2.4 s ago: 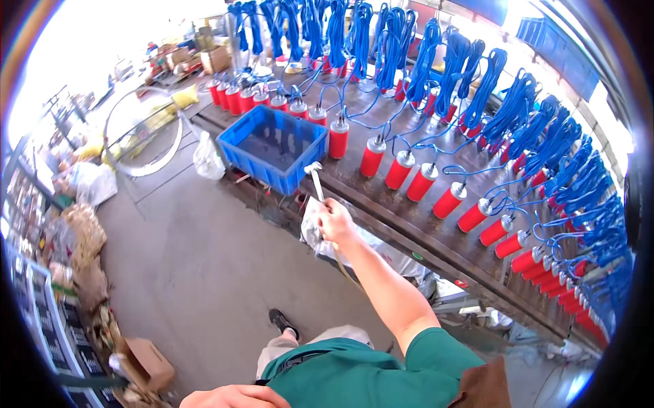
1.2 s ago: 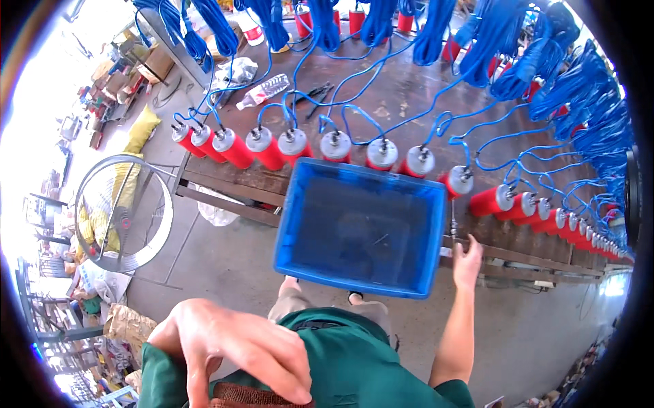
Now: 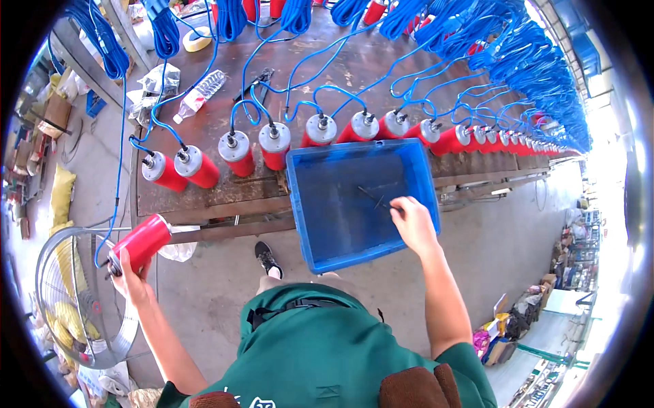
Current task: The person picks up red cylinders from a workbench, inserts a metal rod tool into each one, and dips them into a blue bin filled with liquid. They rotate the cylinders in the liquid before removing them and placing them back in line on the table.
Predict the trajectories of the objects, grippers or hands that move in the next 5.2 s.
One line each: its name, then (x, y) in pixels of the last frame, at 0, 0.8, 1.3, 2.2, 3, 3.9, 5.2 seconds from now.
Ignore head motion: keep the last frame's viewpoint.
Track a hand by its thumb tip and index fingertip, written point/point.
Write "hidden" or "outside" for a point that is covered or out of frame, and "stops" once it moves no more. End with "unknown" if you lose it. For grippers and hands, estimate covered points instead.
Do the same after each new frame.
red cylinder with blue cable: (140, 245) (288, 222) (292, 216) stops
metal T-handle rod tool: (372, 197) (369, 190) (368, 199) (348, 192) stops
left hand: (123, 247)/(121, 244) (253, 214)/(253, 210) (251, 210)/(262, 204) (251, 208)/(262, 202) stops
right hand: (395, 210)/(396, 202) (373, 197)/(377, 187) (374, 206)/(374, 194) (366, 189)/(362, 193) (366, 182)/(366, 201) (356, 195)/(357, 200) (366, 181)/(373, 208)

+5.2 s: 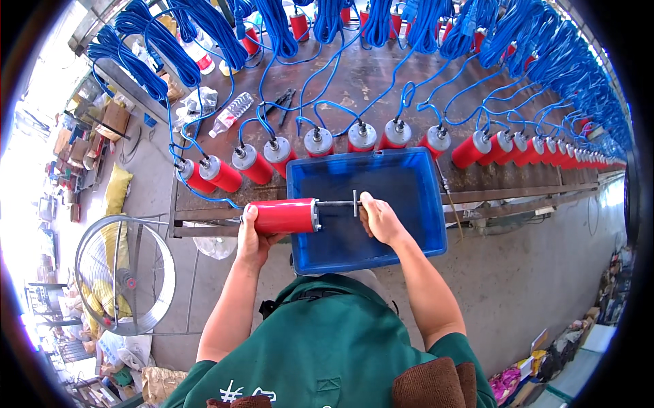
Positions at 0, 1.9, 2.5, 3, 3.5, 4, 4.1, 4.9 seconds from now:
metal T-handle rod tool: (342, 203) (348, 205) (344, 199) (343, 201) (341, 197) (340, 201) (338, 200) (330, 196)
metal air nozzle with hose: (443, 181) (443, 181) (443, 181) (443, 181) (443, 181) (443, 181) (443, 181) (448, 164)
right hand: (363, 192)/(371, 220) (356, 201)/(356, 207) (358, 196)/(352, 198) (352, 203)/(352, 192) (348, 213)/(351, 187) (348, 185)/(344, 198) (348, 186)/(344, 198) (443, 175)/(443, 175)

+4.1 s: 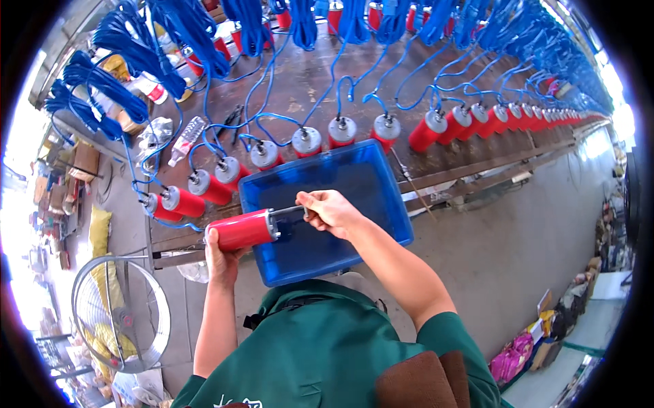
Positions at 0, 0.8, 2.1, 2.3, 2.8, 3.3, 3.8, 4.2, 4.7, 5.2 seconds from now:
red cylinder with blue cable: (242, 231) (240, 233) (243, 231) (243, 230) (242, 230) (241, 231) (242, 230) (199, 236) (261, 232) (310, 206)
metal T-handle rod tool: (293, 209) (290, 204) (294, 205) (293, 205) (292, 203) (290, 201) (288, 198) (241, 199) (334, 212) (359, 197)
metal air nozzle with hose: (403, 168) (404, 151) (340, 220) (337, 220) (333, 219) (330, 218) (334, 214) (321, 240) (381, 226) (474, 237)
left hand: (210, 228)/(227, 222) (206, 234)/(222, 226) (213, 228)/(230, 224) (213, 228)/(230, 224) (213, 228)/(229, 223) (213, 229)/(228, 224) (214, 230)/(227, 224) (180, 246)/(169, 236) (230, 228)/(231, 216) (289, 194)/(292, 201)
right hand: (300, 194)/(300, 206) (402, 162)/(402, 162) (327, 194)/(327, 194) (331, 190)/(327, 190) (325, 189)/(320, 189) (321, 187)/(317, 189) (316, 191)/(318, 185) (300, 241)/(297, 230) (359, 215)/(361, 219) (466, 218)/(467, 207)

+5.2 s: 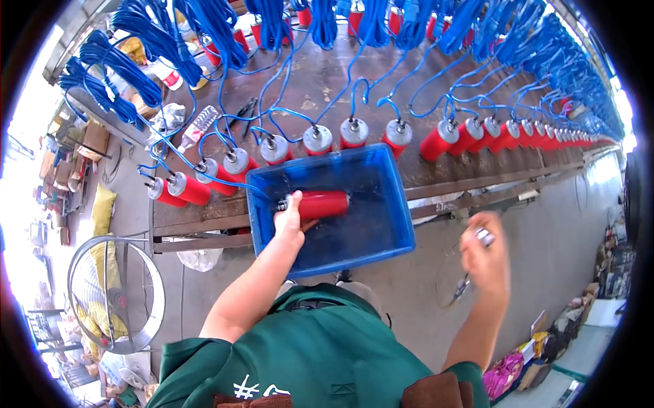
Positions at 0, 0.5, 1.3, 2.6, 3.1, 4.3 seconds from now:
metal T-handle rod tool: (368, 200) (357, 204) stops
metal air nozzle with hose: (477, 252) (435, 206) (410, 183) stops
left hand: (298, 190)/(301, 196) (290, 209)/(294, 207) (314, 236)/(312, 222) (326, 242)/(324, 225) (308, 216)/(309, 198) (310, 223)/(329, 195)
right hand: (471, 232)/(473, 221) (430, 226)/(433, 225) (416, 209)/(423, 195) (415, 217)/(415, 207) (413, 217)/(414, 207) (409, 218)/(412, 209)

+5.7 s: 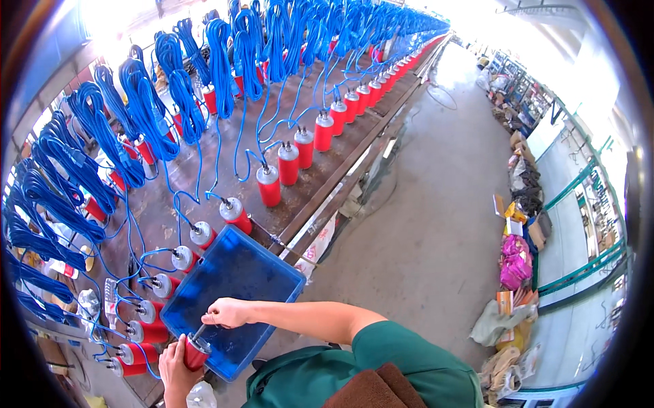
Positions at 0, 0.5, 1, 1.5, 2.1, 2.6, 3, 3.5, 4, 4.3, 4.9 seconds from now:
red cylinder with blue cable: (191, 353) (193, 350) (196, 351) (198, 354) (201, 352) (201, 352) (206, 350) (202, 345) (189, 356) (116, 401) (123, 388)
metal T-handle rod tool: (202, 329) (207, 322) (217, 323) (220, 323) (218, 327) (219, 328) (218, 306) (225, 321) (225, 334) (196, 332) (245, 300)
left hand: (203, 370)/(181, 337) (200, 362)/(186, 333) (208, 368)/(194, 327) (212, 370)/(196, 330) (213, 368)/(198, 328) (213, 367)/(199, 328) (214, 365)/(203, 326) (188, 356)/(170, 362) (178, 357)/(167, 350) (130, 398)/(100, 395) (123, 380)/(111, 384)
right hand: (202, 317)/(216, 326) (216, 327)/(196, 310) (217, 310)/(218, 317) (231, 320)/(226, 314) (224, 333)/(225, 325) (224, 333)/(225, 325) (211, 323)/(217, 315) (221, 348)/(216, 325) (222, 363)/(207, 333) (187, 354)/(179, 335) (222, 318)/(221, 309)

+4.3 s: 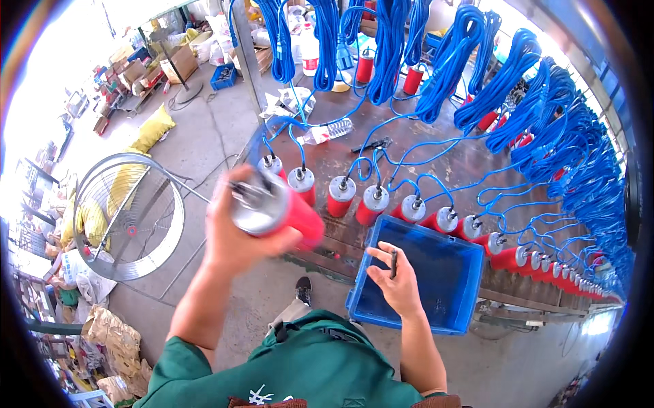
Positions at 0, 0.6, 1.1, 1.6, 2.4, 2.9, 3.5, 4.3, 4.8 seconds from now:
red cylinder with blue cable: (278, 212) (236, 168) stops
red cylinder with blue cable: (272, 168) (272, 168) (272, 168) (272, 168) (280, 176) (266, 218) (350, 265) stops
metal T-handle rod tool: (393, 263) (433, 292) (428, 295) (422, 293) (425, 297) (417, 293) (417, 295) (411, 278) (413, 280)
left hand: (295, 229)/(256, 173) (247, 166)/(230, 150) (253, 171)/(238, 152) (252, 169)/(235, 154) (291, 183)/(275, 153) (271, 223)/(251, 200) (332, 246)/(333, 246) stops
right hand: (372, 266)/(380, 246) (420, 286)/(424, 278) (415, 291)/(418, 284) (410, 288)/(411, 282) (418, 303)/(418, 294) (416, 309)/(418, 297) (422, 307)/(423, 297) (418, 289)/(419, 280) (425, 285)/(425, 279)

